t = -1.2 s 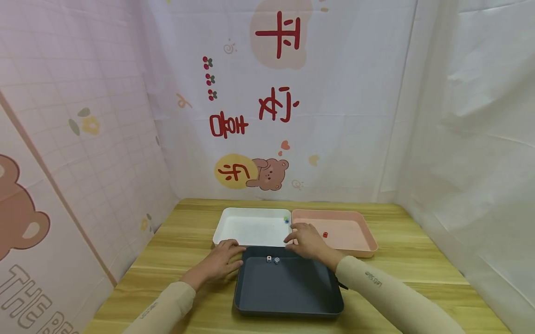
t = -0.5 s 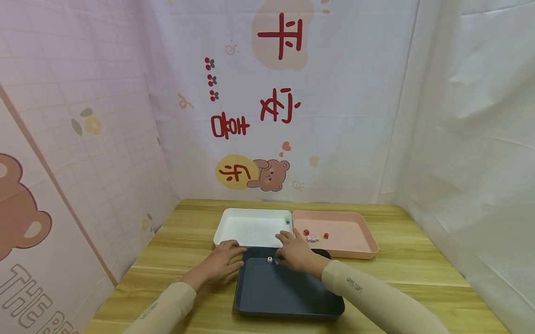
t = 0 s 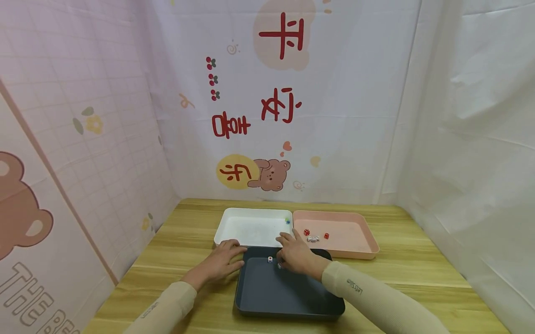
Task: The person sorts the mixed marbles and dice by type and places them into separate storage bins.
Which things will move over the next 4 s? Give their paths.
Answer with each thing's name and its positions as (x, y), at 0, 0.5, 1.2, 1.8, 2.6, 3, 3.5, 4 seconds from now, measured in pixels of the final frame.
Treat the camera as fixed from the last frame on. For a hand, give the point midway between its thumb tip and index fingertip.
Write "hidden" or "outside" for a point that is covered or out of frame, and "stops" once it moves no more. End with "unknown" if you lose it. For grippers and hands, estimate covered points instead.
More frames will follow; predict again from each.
small white die: (278, 262) hidden hidden (324, 230) (333, 233) stops
right hand: (282, 268) (281, 266) (298, 242) (325, 232) (339, 230) (335, 230) (320, 230) (298, 237)

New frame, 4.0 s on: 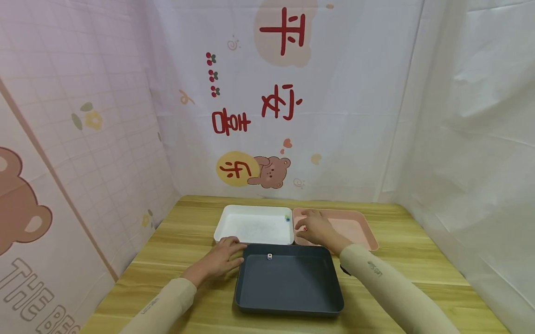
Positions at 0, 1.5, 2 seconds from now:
right hand: (298, 235) (277, 266) unknown

